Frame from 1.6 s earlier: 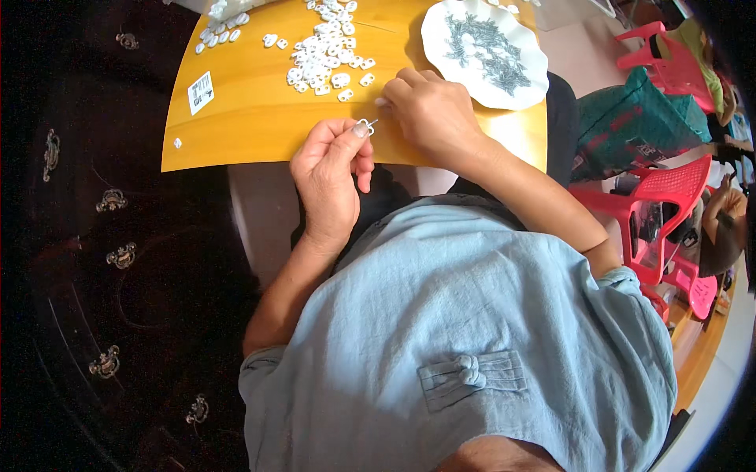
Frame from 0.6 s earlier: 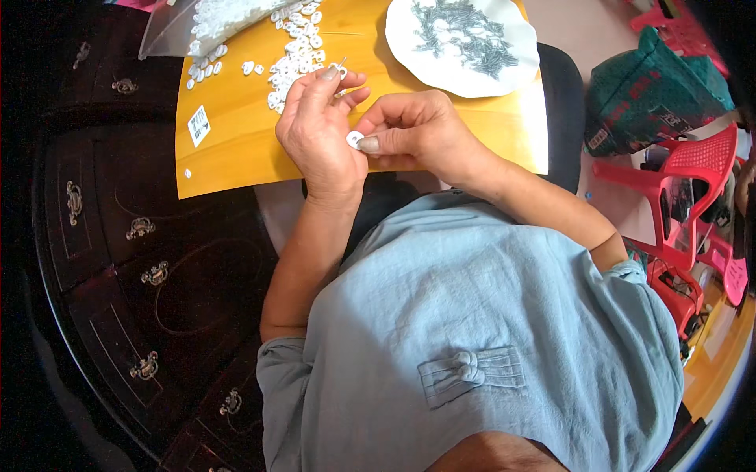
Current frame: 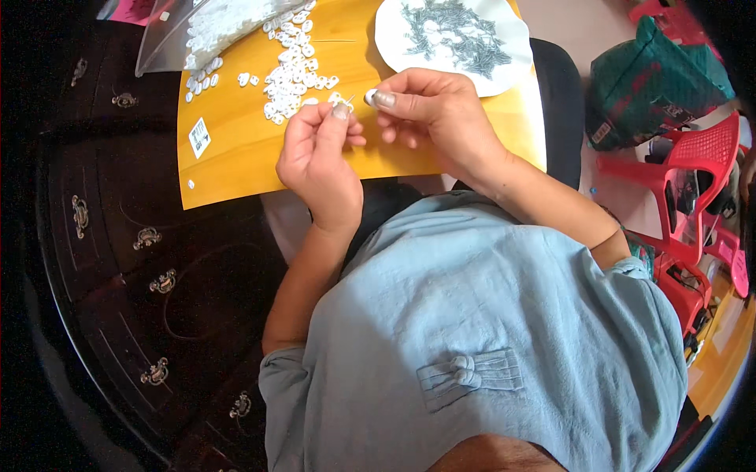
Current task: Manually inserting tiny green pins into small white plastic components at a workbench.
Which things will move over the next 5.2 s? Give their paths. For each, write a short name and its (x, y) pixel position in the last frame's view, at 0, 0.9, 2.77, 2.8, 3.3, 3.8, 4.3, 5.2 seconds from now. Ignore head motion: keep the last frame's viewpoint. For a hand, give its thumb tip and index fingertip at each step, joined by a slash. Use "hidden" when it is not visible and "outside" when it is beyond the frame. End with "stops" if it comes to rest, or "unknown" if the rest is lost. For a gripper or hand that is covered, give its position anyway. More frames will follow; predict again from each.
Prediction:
small white plastic insert: (344, 106) (357, 114) (362, 139) (363, 141) (370, 153) (356, 147) hidden hidden
white oval plastic shell: (372, 98) (373, 99) (367, 129) (367, 131) (369, 145) (359, 142) hidden hidden
left hand: (334, 107)/(337, 108) (351, 116)/(348, 118) (373, 143)/(363, 115) (373, 146)/(362, 118) (384, 157)/(362, 132) (371, 150)/(358, 130) (328, 121)/(316, 105) (344, 106)/(347, 89)
right hand: (382, 97)/(376, 104) (385, 94)/(378, 103) (376, 122)/(378, 137) (376, 124)/(379, 139) (378, 139)/(385, 154) (366, 136)/(374, 152) outside (462, 38)/(457, 34)

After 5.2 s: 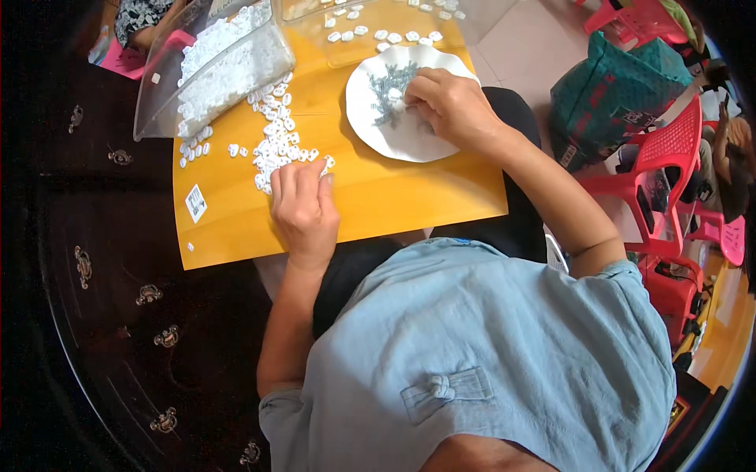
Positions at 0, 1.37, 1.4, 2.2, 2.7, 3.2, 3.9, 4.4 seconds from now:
tiny green metal pin: hidden (366, 211) (363, 216) hidden hidden (336, 190) stops
small white plastic insert: hidden (316, 183) (316, 183) (316, 183) (323, 193) (331, 203) (329, 195) (334, 201)
left hand: (325, 176)/(327, 163) (353, 211)/(358, 213) (350, 217)/(355, 219) (314, 208)/(306, 202) (322, 192)/(316, 186) (323, 206)/(322, 196) (321, 199)/(327, 195) (327, 203)/(332, 201)
right hand: (422, 101)/(417, 98) (373, 212)/(369, 205) (369, 218)/(367, 211) (356, 214)/(354, 212) (362, 205)/(359, 202) (349, 193)/(345, 193) (344, 195)/(340, 195) (349, 190)/(347, 194)

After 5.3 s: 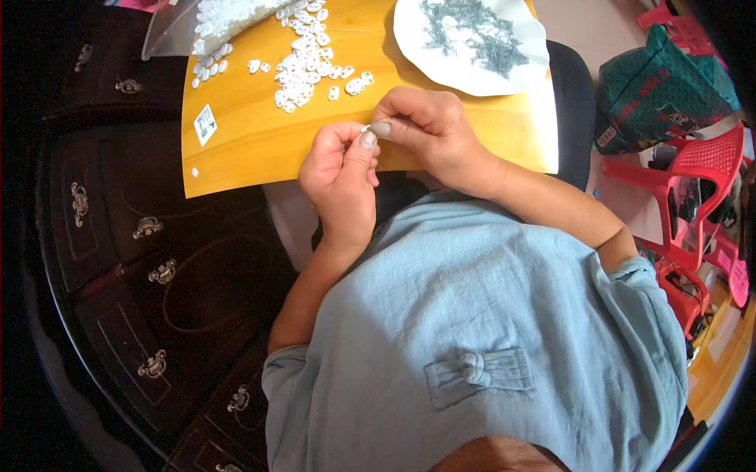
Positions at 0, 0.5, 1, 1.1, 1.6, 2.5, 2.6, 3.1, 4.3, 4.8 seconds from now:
small white plastic insert: (366, 130) (349, 133) (357, 137) (359, 137) (327, 134) (320, 75) (319, 74) (338, 79) (368, 111) (370, 141)
white oval plastic shell: hidden hidden hidden hidden hidden (348, 135) (350, 136) (364, 131) (375, 102) (371, 132)
left hand: (368, 132)/(368, 134) (344, 134)/(349, 135) (356, 138)/(358, 142) (354, 138)/(356, 142) (317, 136)/(324, 138) (304, 80)/(313, 73) (305, 80)/(316, 74) (321, 83)/(330, 78) (364, 115)/(360, 102) (384, 146)/(369, 117)
right hand: (380, 126)/(384, 126) (372, 131)/(374, 126) (371, 138)/(379, 138) (367, 140)/(374, 140) (327, 53)/(329, 45) (355, 140)/(355, 132) (360, 139)/(358, 132) (372, 129)/(372, 126) (387, 97)/(383, 102) (382, 124)/(382, 134)

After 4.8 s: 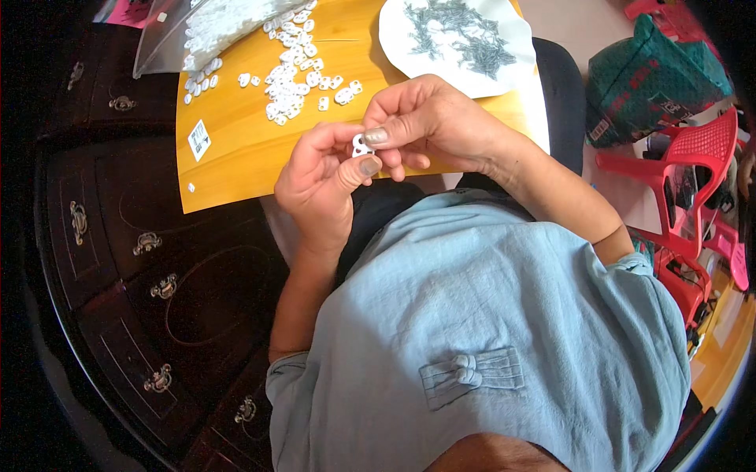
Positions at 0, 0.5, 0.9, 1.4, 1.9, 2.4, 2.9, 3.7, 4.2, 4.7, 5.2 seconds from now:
small white plastic insert: (360, 150) (367, 153) (365, 149) (368, 153) (373, 149) (381, 157) (387, 159) (381, 152) (384, 150) hidden hidden
white oval plastic shell: (360, 140) (369, 147) (366, 143) (367, 145) (372, 142) (380, 150) (383, 149) (382, 146) (381, 144) hidden hidden
left hand: (374, 154)/(358, 126) (382, 161)/(367, 136) (371, 148)/(363, 134) (381, 161)/(364, 132) (380, 154)/(362, 123) (386, 167)/(374, 128) (399, 167)/(387, 135) (402, 156)/(386, 135) (393, 156)/(378, 127) outside/(543, 458) (457, 365)/(472, 349)
right hand: (371, 133)/(372, 142) (380, 145)/(386, 152) (376, 143)/(385, 153) (377, 136)/(381, 148) (383, 136)/(388, 146) (392, 143)/(396, 154) (391, 139)/(395, 157) (392, 138)/(396, 153) (394, 127)/(395, 146) outside (474, 40)/(465, 30)

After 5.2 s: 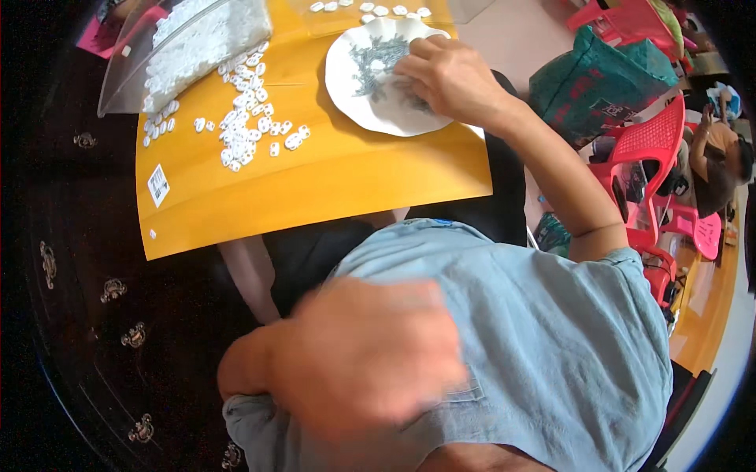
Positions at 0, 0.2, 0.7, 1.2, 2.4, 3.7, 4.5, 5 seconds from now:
tiny green metal pin: hidden hidden (398, 66) (387, 97) hidden hidden hidden hidden
left hand: (422, 383)/(434, 367) (350, 208)/(352, 198) (370, 142)/(374, 140) (375, 101)/(385, 105) (394, 97)/(391, 95) (317, 201)/(322, 202) (285, 153)/(277, 148) (304, 134)/(303, 129)
right hand: (415, 77)/(406, 67) (408, 76)/(402, 70) (410, 68)/(405, 63) (401, 95)/(392, 92) (405, 84)/(403, 89) (333, 204)/(332, 193) (341, 188)/(344, 184) (342, 189)/(343, 184)

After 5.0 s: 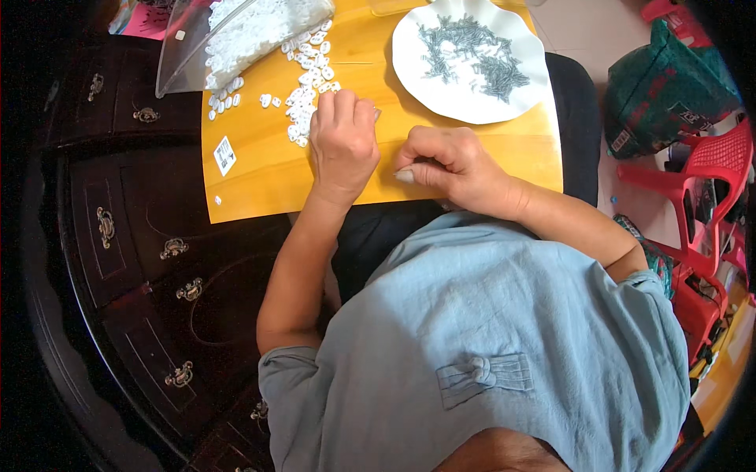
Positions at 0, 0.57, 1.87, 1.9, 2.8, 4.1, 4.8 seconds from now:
tiny green metal pin: hidden (397, 125) (386, 147) (385, 147) (385, 155) (383, 160) (379, 160)
small white plastic insert: (375, 124) (380, 137) (381, 153) (381, 153) (382, 161) (378, 166) (372, 166)
left hand: (372, 114)/(371, 109) (364, 130)/(379, 132) (365, 154)/(375, 154) (367, 155)/(376, 154) (373, 159)/(377, 159) (370, 167)/(374, 166) (366, 167)/(371, 170)
right hand: (408, 173)/(409, 168) (414, 134)/(410, 134) (397, 144)/(398, 137) (397, 144)/(398, 138) (401, 154)/(397, 149) (398, 162)/(395, 153) (389, 162)/(386, 154)

